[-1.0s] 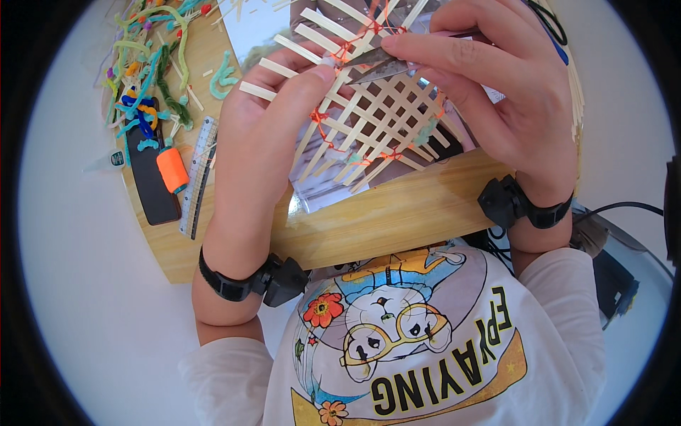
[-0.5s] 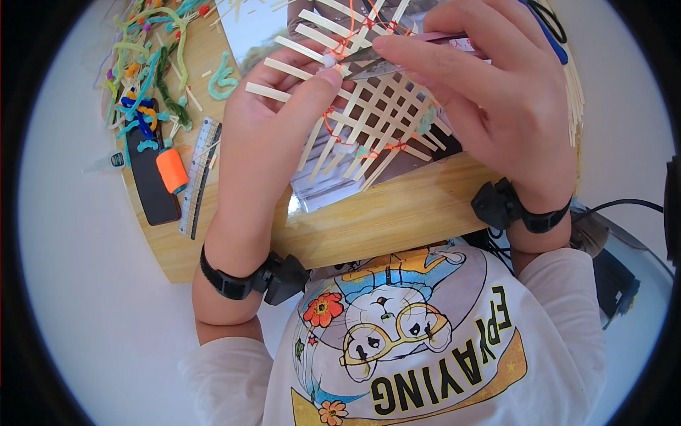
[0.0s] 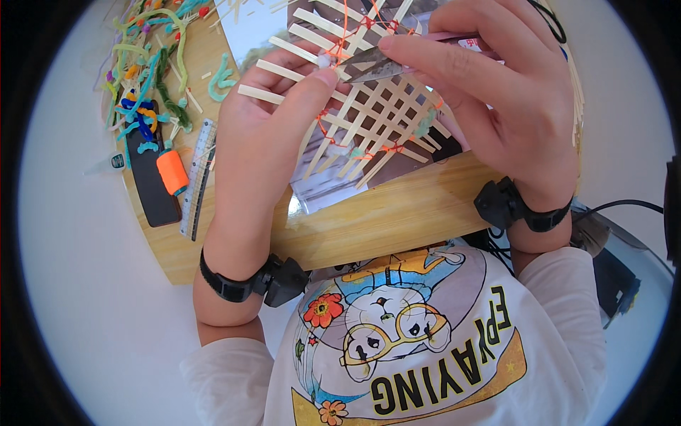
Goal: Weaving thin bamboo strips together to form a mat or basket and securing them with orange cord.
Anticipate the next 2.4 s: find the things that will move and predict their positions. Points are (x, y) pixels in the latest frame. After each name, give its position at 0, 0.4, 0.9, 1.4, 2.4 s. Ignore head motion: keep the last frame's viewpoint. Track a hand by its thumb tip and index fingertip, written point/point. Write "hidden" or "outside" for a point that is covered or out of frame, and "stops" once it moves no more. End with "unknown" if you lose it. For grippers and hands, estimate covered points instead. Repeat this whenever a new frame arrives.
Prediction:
woven bamboo lattice with orange cord: (364, 94) (369, 90) (370, 93) (359, 113) (353, 111)
left hand: (327, 75)/(326, 52) (322, 79)/(329, 53) (305, 84)/(330, 54) (311, 90)/(320, 56) (287, 93)/(314, 51)

